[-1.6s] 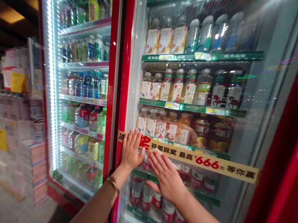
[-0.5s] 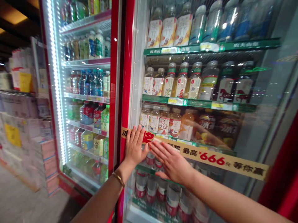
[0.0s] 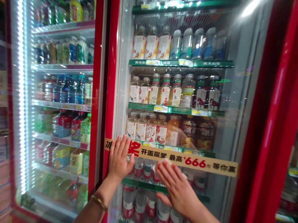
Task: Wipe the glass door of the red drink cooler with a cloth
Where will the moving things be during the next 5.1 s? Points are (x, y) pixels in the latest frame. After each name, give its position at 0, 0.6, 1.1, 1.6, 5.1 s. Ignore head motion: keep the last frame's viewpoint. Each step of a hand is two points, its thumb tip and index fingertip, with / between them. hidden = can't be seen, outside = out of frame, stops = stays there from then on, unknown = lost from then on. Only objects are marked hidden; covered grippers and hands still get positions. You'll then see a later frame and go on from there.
white cloth: (164, 166) (186, 214) (173, 217) (176, 203) (181, 167)
left hand: (132, 152)/(130, 139) (133, 173)/(132, 161) (133, 181)/(132, 167) (133, 182)/(133, 168) (129, 184)/(129, 169)
right hand: (161, 183)/(162, 162) outside/(182, 207) outside/(169, 210) (160, 212)/(176, 199) (161, 198)/(167, 177)

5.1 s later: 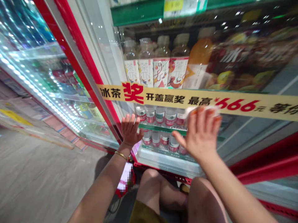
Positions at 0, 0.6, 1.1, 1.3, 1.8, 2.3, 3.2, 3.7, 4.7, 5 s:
white cloth: (201, 114) (197, 123) (204, 118) outside (249, 69) (177, 94) (116, 64) (178, 79) (195, 134) (233, 131)
left hand: (140, 130)/(138, 120) (140, 134)/(137, 122) (139, 130)/(136, 122) (140, 129)/(136, 122) (139, 129)/(137, 121) (139, 130)/(137, 121) (139, 129)/(138, 121) (140, 130)/(136, 122) (133, 92)/(125, 66) (132, 94)/(125, 71)
right hand: (171, 141)/(181, 126) (178, 137)/(187, 122) (179, 134)/(198, 115) (248, 90)/outside (190, 100)/(242, 66) (161, 121)/(164, 95) (119, 110)/(102, 76) (170, 117)/(163, 80) (184, 145)/(192, 134) (198, 135)/(237, 131)

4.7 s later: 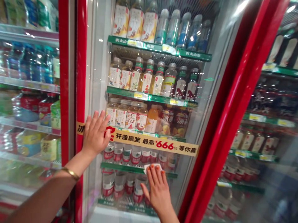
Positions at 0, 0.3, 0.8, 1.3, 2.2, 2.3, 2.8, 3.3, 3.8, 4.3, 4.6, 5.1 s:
white cloth: (152, 168) (172, 164) (167, 150) (172, 138) (192, 137) (183, 136) (161, 131) (154, 131) (180, 138) (135, 134) (108, 132) (94, 118)
left hand: (110, 130)/(110, 116) (108, 131)/(108, 118) (108, 131)/(109, 118) (108, 131)/(108, 118) (109, 132)/(109, 119) (108, 131)/(109, 119) (108, 131)/(108, 119) (108, 131)/(109, 118) (108, 131)/(109, 118) (141, 151)/(144, 133) (127, 142)/(120, 125) (116, 128)/(99, 110)
right hand: (144, 182)/(149, 168) (154, 168)/(173, 164) (150, 157)/(169, 150) (152, 146)/(171, 139) (171, 142)/(192, 135) (164, 143)/(185, 136) (142, 139)/(160, 128) (136, 141)/(154, 129) (159, 143)/(181, 136) (138, 155)/(145, 136) (176, 152)/(182, 139) (171, 154)/(183, 141)

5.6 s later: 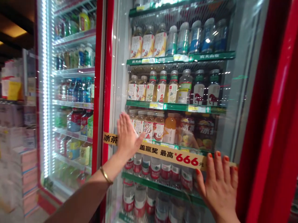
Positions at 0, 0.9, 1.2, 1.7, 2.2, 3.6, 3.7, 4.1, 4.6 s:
white cloth: (132, 129) (124, 136) (130, 162) (129, 161) (138, 158) (144, 176) (131, 166) (147, 178) (151, 182)
left hand: (144, 136)/(126, 118) (136, 143)/(119, 127) (141, 167)/(130, 148) (141, 162)/(126, 146) (149, 161)/(134, 142) (156, 184)/(149, 163) (138, 164)/(128, 149) (160, 185)/(150, 165) (167, 194)/(159, 173)
right hand: (197, 170)/(211, 156) (197, 171)/(204, 156) (195, 171)/(202, 157) (195, 170)/(202, 156) (195, 170)/(202, 157) (193, 181)/(205, 169) (193, 181)/(204, 169) (193, 182)/(206, 170) (194, 184)/(206, 172)

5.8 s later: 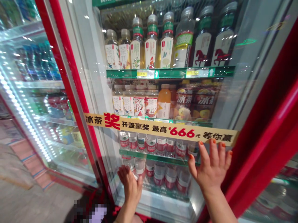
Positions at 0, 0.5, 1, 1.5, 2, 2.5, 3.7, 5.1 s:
white cloth: (133, 177) (133, 178) (138, 160) (148, 129) (169, 130) (187, 124) (181, 173) (188, 179)
right hand: (190, 154)/(201, 144) (190, 154)/(201, 145) (193, 153)/(202, 144) (194, 154)/(203, 144) (153, 179)/(159, 133) (157, 143)/(174, 121) (159, 178)/(169, 165) (162, 186)/(174, 169)

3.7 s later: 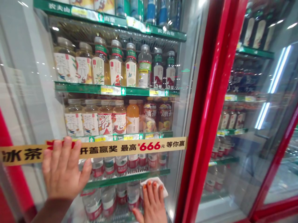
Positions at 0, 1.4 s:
white cloth: (154, 188) (161, 190)
right hand: (133, 204)/(141, 183) (136, 213)/(148, 185)

